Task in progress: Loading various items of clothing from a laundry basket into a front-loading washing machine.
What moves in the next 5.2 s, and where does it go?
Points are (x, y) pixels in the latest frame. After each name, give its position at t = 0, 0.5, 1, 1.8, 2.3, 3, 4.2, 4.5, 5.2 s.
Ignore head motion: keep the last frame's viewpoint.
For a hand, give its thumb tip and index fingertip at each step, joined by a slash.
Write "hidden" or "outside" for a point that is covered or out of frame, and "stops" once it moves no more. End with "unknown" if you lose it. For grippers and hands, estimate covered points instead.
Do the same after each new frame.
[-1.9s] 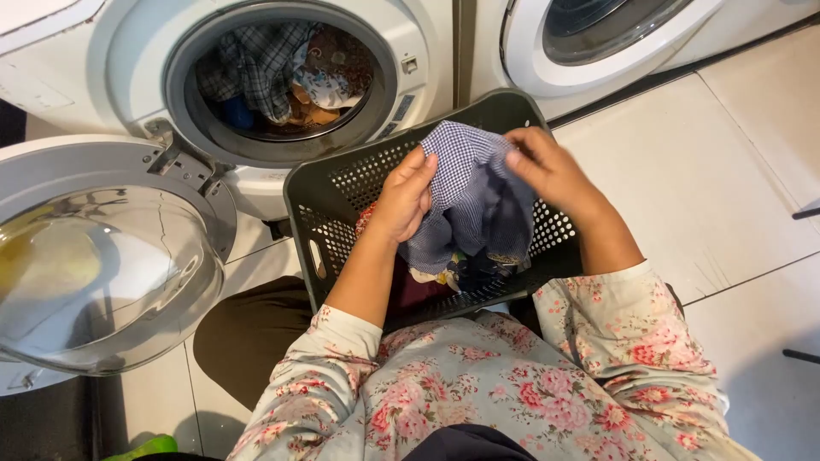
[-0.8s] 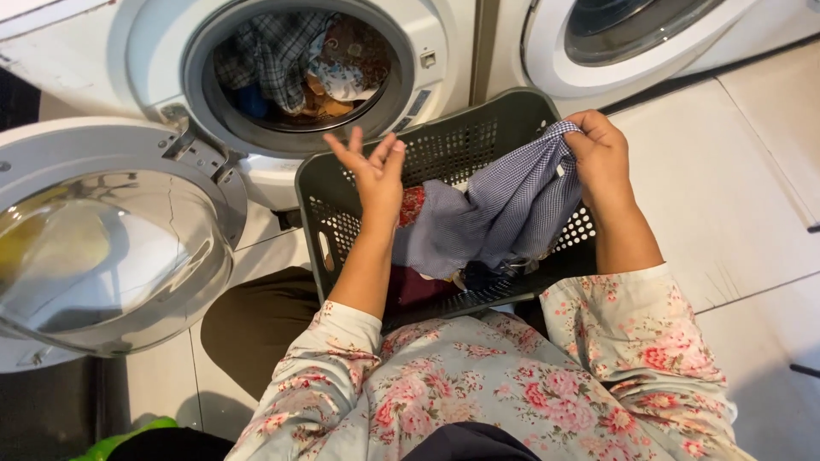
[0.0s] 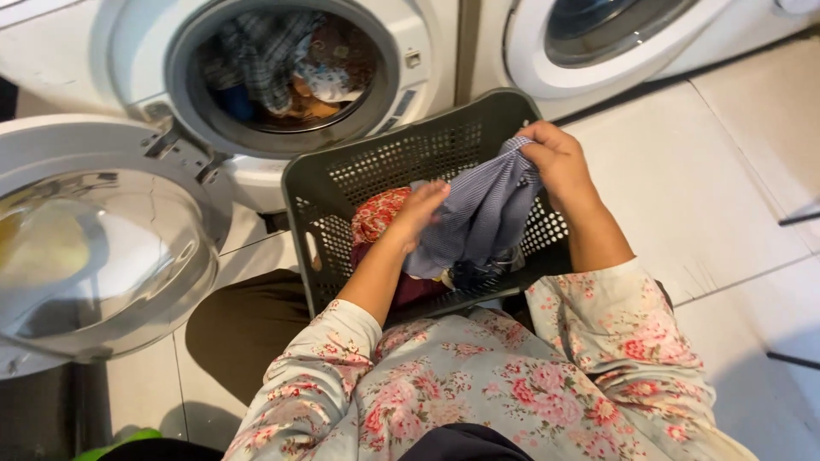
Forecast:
blue checked garment: (477, 215) (480, 215) (465, 218) (488, 212) (460, 195) (477, 219) (462, 200) (458, 216) (483, 181)
left hand: (447, 183)/(442, 183) (448, 185)/(407, 165) (329, 144)/(250, 162) (464, 187)/(462, 194) (405, 156)/(399, 156) (471, 206)/(442, 163) (448, 155)/(451, 136) (452, 167)/(436, 133) (441, 135)/(447, 133)
right hand: (522, 150)/(512, 141) (531, 149)/(522, 138) (533, 144)/(525, 137) (532, 150)/(523, 142) (534, 145)/(530, 140) (475, 163)/(472, 162) (486, 143)/(486, 134) (460, 177)/(459, 176) (567, 114)/(561, 113)

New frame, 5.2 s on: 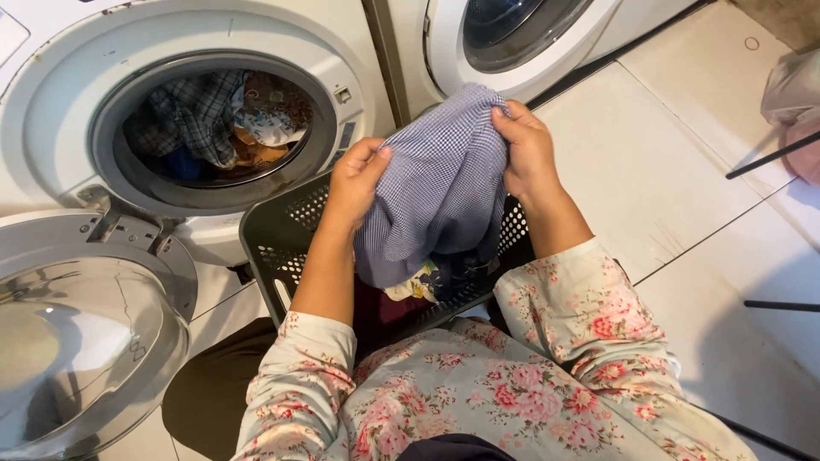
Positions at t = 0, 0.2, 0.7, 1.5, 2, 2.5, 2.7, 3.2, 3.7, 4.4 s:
blue checked garment: (436, 186) (430, 213) (461, 182) (435, 222) (445, 217) stops
left hand: (387, 150)/(392, 148) (419, 149)/(423, 146) (404, 189)/(404, 190) (425, 188)/(426, 177) (429, 192)/(419, 169) (433, 199)/(427, 177) (435, 201)/(428, 180) (437, 203)/(430, 182) (437, 202)/(431, 183) (443, 206)/(437, 188)
right hand: (498, 110)/(493, 109) (426, 174)/(424, 168) (496, 119)/(496, 110) (422, 192)/(433, 192) (438, 180)/(450, 179) (443, 178)/(452, 178) (445, 177)/(454, 177) (442, 181)/(455, 178) (441, 186)/(455, 183) (441, 187)/(456, 186)

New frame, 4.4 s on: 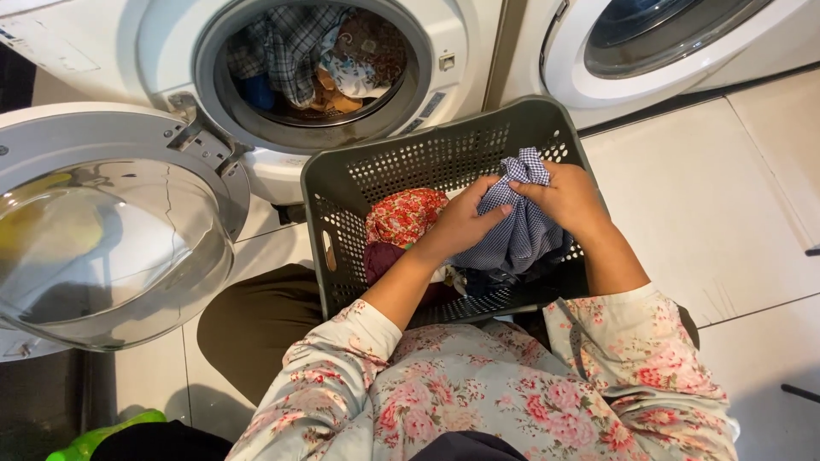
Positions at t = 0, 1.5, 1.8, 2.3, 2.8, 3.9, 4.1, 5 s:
blue checked garment: (515, 223) (508, 225) (500, 212) (520, 196) (532, 187) (500, 221) (498, 219) (506, 227)
left hand: (513, 208)/(511, 188) (504, 206)/(502, 190) (486, 193)/(489, 185) (464, 208)/(462, 195) (441, 181)/(447, 179) (481, 172)/(475, 152) (472, 171)/(467, 143) (491, 182)/(487, 173)
right hand: (515, 188)/(531, 191) (504, 191)/(523, 194) (499, 200)/(520, 124) (571, 133)/(578, 126) (641, 126)/(638, 118) (525, 146)/(519, 137) (497, 182)/(512, 135) (510, 173)/(509, 166)

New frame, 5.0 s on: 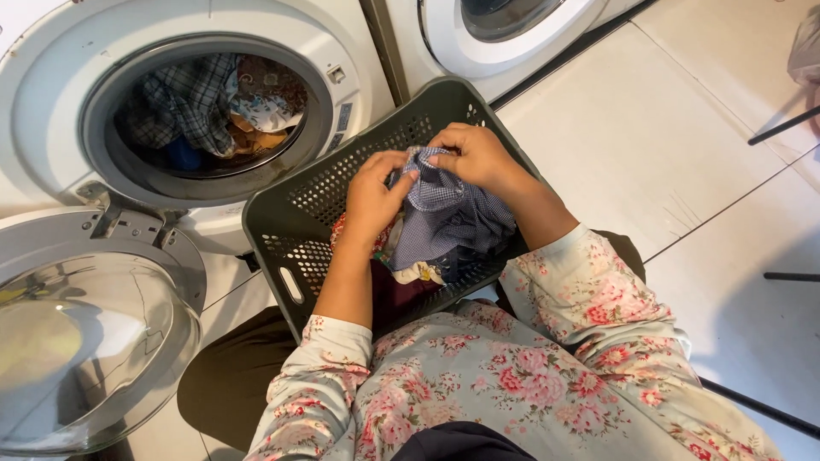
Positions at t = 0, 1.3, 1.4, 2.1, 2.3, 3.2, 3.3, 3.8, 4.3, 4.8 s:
blue checked garment: (445, 214) (437, 206) (437, 206) (441, 206) (442, 202) (454, 203) (464, 189) (443, 211) (471, 164) (469, 161)
left hand: (416, 176)/(409, 169) (383, 166)/(367, 150) (381, 167)/(369, 152) (394, 172)/(392, 156) (392, 173)/(392, 160) (428, 211)/(413, 199) (415, 207)/(410, 200) (422, 155)/(421, 142) (389, 174)/(397, 159) (467, 182)/(434, 130)
right hand: (433, 161)/(430, 155) (436, 155)/(432, 137) (436, 154)/(431, 137) (434, 151)/(434, 119) (438, 148)/(434, 126) (472, 155)/(463, 152) (510, 114)/(503, 111) (434, 170)/(434, 162) (546, 95)/(545, 51) (513, 92)/(503, 75)

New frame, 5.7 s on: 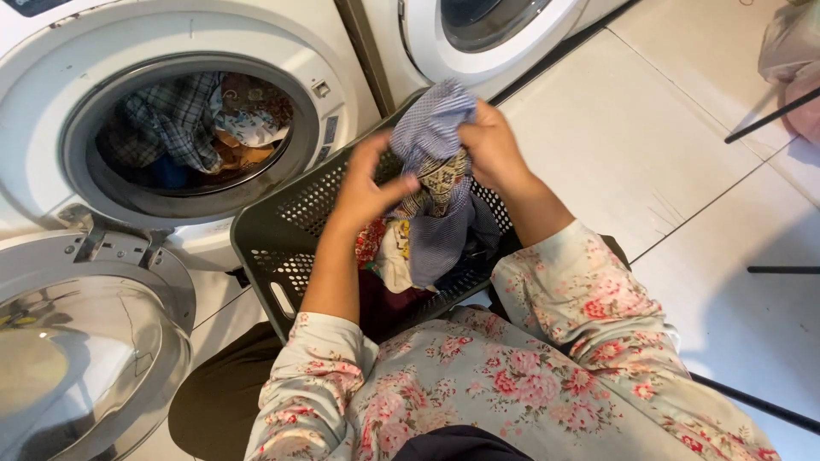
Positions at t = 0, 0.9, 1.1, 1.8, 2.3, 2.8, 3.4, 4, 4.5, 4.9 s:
blue checked garment: (439, 177) (432, 160) (433, 176) (438, 153) (407, 171) (436, 124) (422, 171) (395, 152) (368, 198) (264, 188)
left hand: (421, 180)/(397, 136) (378, 113)/(381, 96) (413, 123)/(419, 112) (385, 178)/(373, 145) (412, 167)/(387, 119) (384, 164)/(376, 178) (416, 176)/(392, 159) (372, 166)/(356, 157) (369, 182)/(331, 190) (231, 180)/(229, 211)
right hand: (440, 134)/(436, 104) (476, 105)/(471, 89) (435, 144)/(434, 108) (515, 93)/(521, 66) (396, 192)/(409, 113) (444, 114)/(470, 83) (417, 139)/(436, 127) (463, 120)/(435, 139) (392, 216)/(383, 170) (270, 186)/(296, 155)

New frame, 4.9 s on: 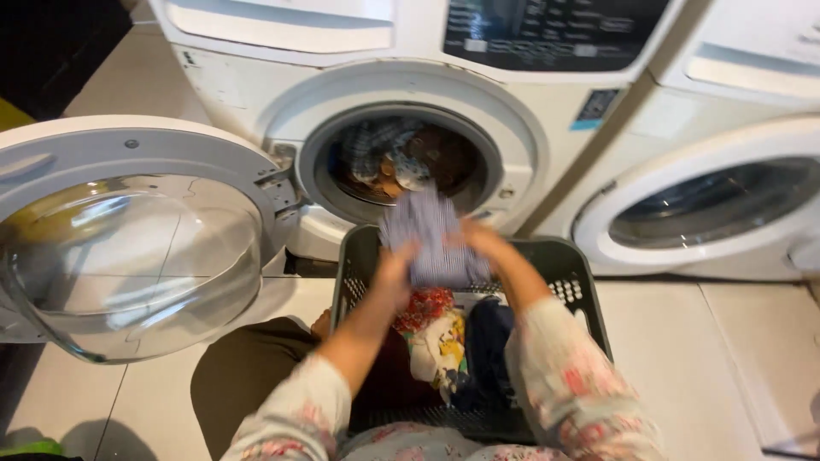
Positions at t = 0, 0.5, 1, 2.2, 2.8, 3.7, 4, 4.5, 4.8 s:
blue checked garment: (430, 239) (361, 159) (429, 173) stops
red floral garment: (424, 307) (424, 307) (424, 307) (572, 267) (613, 273) (587, 301) (583, 302) (595, 326) (611, 334)
left hand: (432, 228)/(388, 234) (345, 145)/(347, 156) (393, 223)/(400, 222) (552, 217)/(547, 206) (555, 254)/(552, 278) (567, 271)/(538, 245) (571, 287)/(562, 265) (548, 362)/(556, 335) (521, 325)/(505, 310)
right hand: (433, 240)/(455, 225) (384, 142)/(384, 163) (420, 257)/(415, 266) (627, 285)/(630, 261) (647, 291)/(653, 266) (606, 317)/(614, 290) (602, 296)/(610, 287) (629, 294)/(629, 279) (684, 300)/(687, 286)

